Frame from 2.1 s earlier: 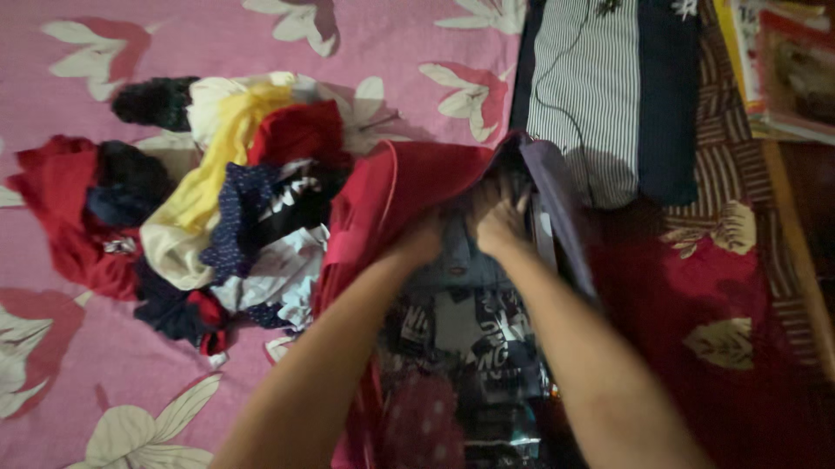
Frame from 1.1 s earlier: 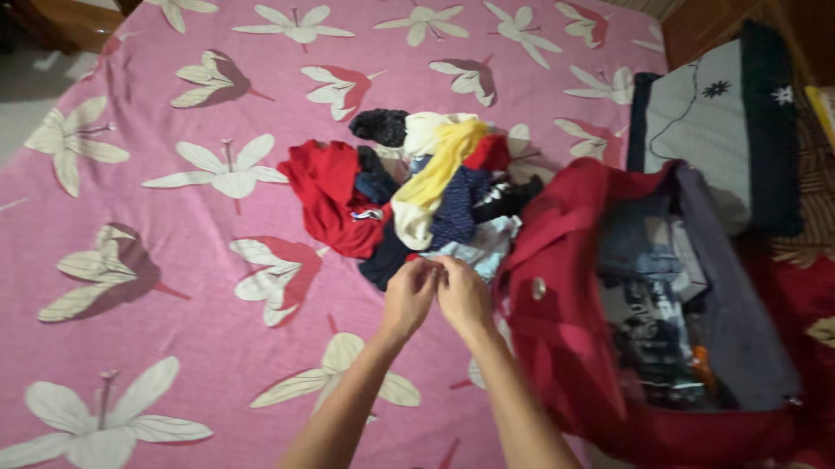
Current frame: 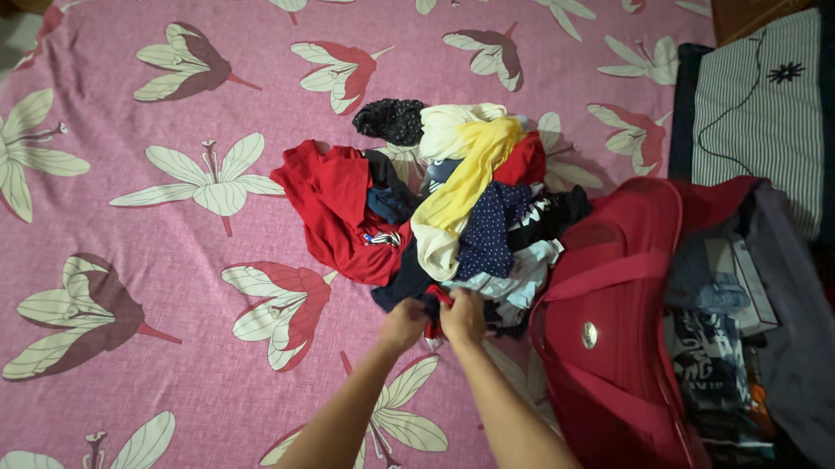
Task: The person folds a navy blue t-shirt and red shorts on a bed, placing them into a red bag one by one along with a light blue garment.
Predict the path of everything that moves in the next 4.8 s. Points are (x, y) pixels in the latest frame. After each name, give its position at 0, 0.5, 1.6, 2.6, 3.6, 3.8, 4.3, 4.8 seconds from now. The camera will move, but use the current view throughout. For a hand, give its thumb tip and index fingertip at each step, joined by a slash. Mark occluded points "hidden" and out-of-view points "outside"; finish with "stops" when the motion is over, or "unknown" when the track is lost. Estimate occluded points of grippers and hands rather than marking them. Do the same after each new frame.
navy t-shirt with red trim: (415, 289) (431, 287) (319, 447) (320, 374) (311, 381) (298, 393) (321, 386) (352, 441)
left hand: (426, 317)/(420, 306) (428, 321)/(416, 303) outside/(145, 466) outside/(309, 465) outside/(306, 447) (300, 426)/(300, 410) (344, 462)/(334, 435) outside/(332, 428)
right hand: (442, 303)/(451, 298) (481, 294)/(473, 284) (575, 393)/(581, 375) (381, 430)/(401, 422) (420, 382)/(418, 386) (419, 385)/(425, 395) (395, 387)/(388, 380) (398, 398)/(399, 368)

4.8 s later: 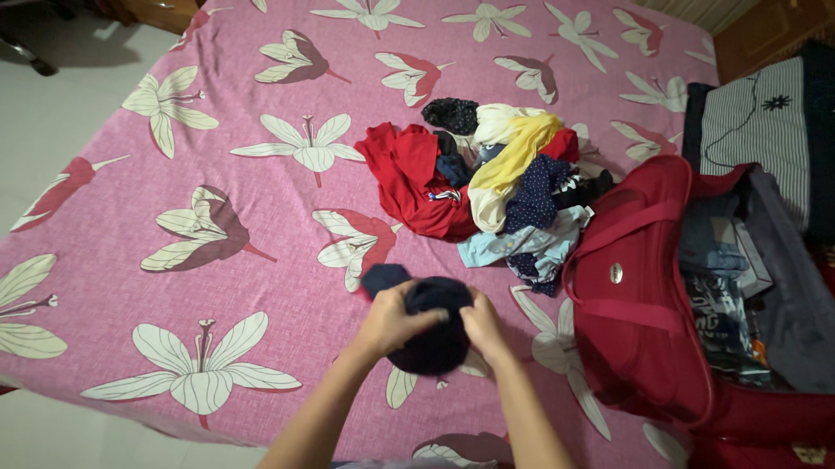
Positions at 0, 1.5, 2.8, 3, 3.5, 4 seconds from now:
navy t-shirt with red trim: (428, 326) (418, 298) (390, 310) (407, 299) (431, 291) (402, 294)
left hand: (433, 319)/(424, 296) (418, 273)/(437, 279) (392, 265)/(404, 279) (390, 273)/(401, 273) (396, 275)/(411, 282) (373, 246)/(409, 252)
right hand: (462, 305)/(463, 284) (450, 277)/(454, 276) (417, 307)/(420, 288) (439, 266)/(439, 265) (498, 230)/(489, 233) (450, 273)/(439, 267)

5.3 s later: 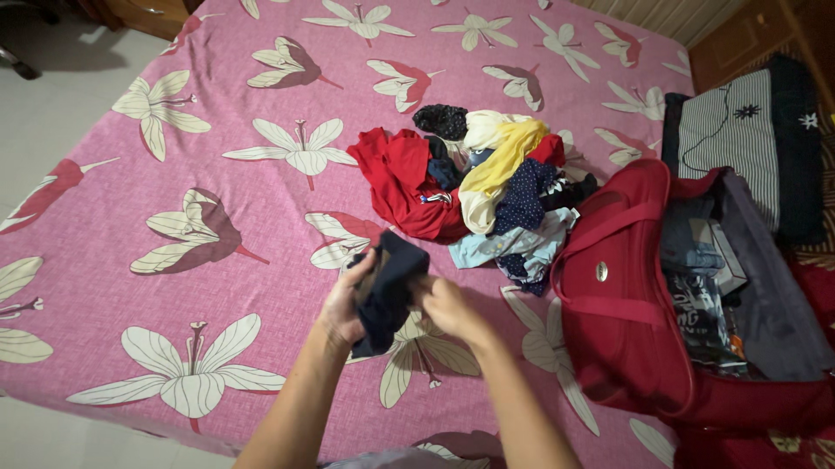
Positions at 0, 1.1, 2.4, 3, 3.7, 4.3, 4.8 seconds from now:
navy t-shirt with red trim: (389, 289) (398, 286) (353, 312) (356, 308) (358, 321) (350, 319) (349, 315)
left hand: (370, 251)/(402, 262) (347, 266)/(353, 266) (365, 370)/(362, 368) (425, 379)/(412, 365) (348, 359)/(343, 356) (406, 353)/(405, 355) (420, 321)/(418, 299)
right hand: (417, 290)/(403, 283) (497, 239)/(497, 243) (445, 358)/(444, 352) (445, 344)/(449, 340) (430, 330)/(430, 335) (426, 348)/(426, 353) (419, 333)/(419, 331)

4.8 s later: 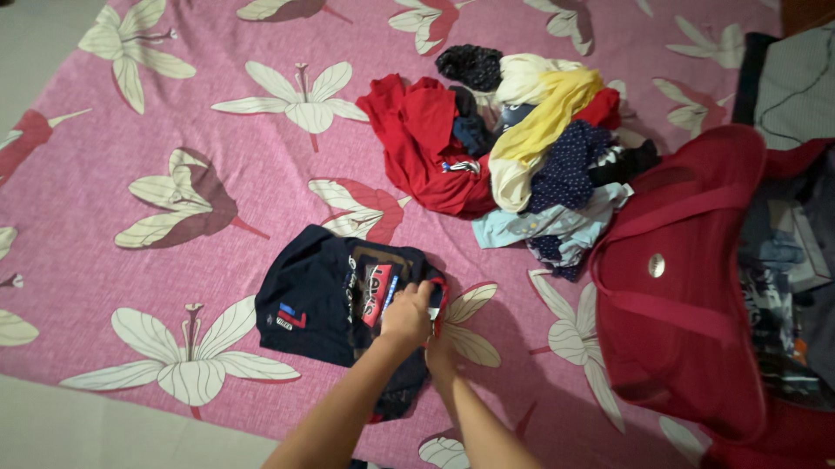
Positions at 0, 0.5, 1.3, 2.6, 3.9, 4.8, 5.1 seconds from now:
navy t-shirt with red trim: (350, 302) (397, 315) (413, 254) (356, 290) (372, 285) stops
left hand: (429, 315)/(428, 289) (437, 281)/(431, 272) (362, 221)/(342, 179) (301, 389)/(315, 381) (329, 207)/(330, 197) (310, 227)/(315, 209) (308, 222)/(311, 219)
right hand: (428, 321)/(427, 317) (486, 293)/(481, 280) (505, 220)/(521, 198) (448, 353)/(439, 349) (381, 207)/(375, 184) (401, 200)/(400, 190) (406, 202)/(409, 197)

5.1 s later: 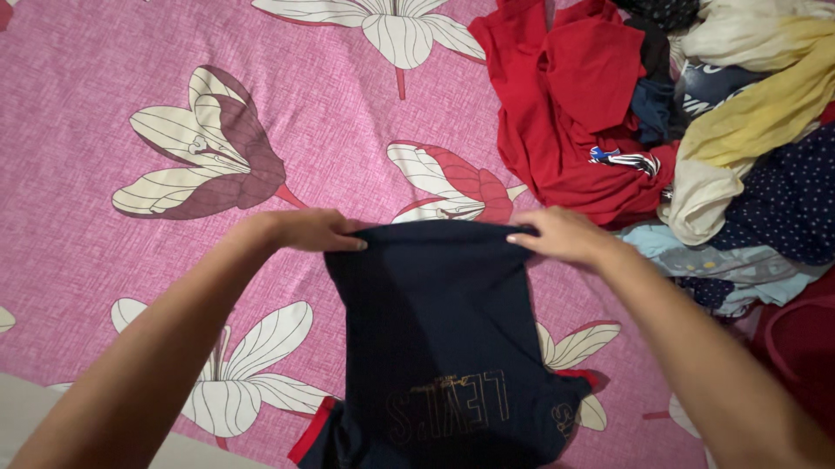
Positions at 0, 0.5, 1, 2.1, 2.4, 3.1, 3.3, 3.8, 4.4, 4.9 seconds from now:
navy t-shirt with red trim: (441, 341) (440, 334) (438, 343) (437, 354) (444, 362) (460, 350) (470, 353) (476, 368) (467, 354) (467, 354)
left hand: (363, 247)/(366, 232) (342, 230)/(345, 209) (333, 227)/(310, 210) (296, 455)/(281, 442) (332, 455)/(327, 432) (373, 237)/(358, 241) (415, 221)/(395, 222) (418, 380)/(423, 369) outside outside/(485, 434)
right hand: (512, 241)/(515, 229) (515, 221)/(528, 202) (505, 216)/(531, 197) outside/(339, 410) (349, 443)/(343, 427) (434, 443)/(432, 414) (455, 444)/(453, 413) (471, 447)/(483, 440) (485, 449)/(485, 445) (572, 425)/(600, 419)

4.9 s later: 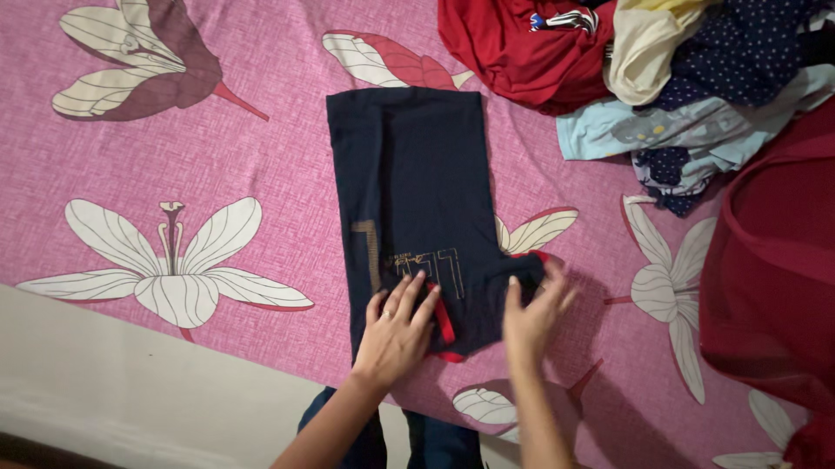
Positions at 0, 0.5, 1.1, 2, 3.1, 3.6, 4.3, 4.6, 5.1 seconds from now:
navy t-shirt with red trim: (415, 221) (417, 225) (422, 228) (408, 225) (399, 227) (395, 231) (393, 220) (396, 172) (396, 151)
left hand: (430, 322)/(434, 287) (445, 326)/(446, 283) (467, 335)/(472, 290) (465, 282)/(459, 288) (390, 312)/(376, 296) (352, 314)/(340, 294) (361, 300)/(383, 280) (345, 179)/(362, 180) (340, 112)/(337, 116)
right hand: (517, 277)/(541, 268) (538, 271)/(543, 275) (550, 273)/(561, 253) (449, 346)/(451, 325) (396, 124)/(406, 105) (438, 267)/(452, 234) (468, 284)/(440, 260) (457, 168)/(447, 148) (435, 105)/(437, 106)

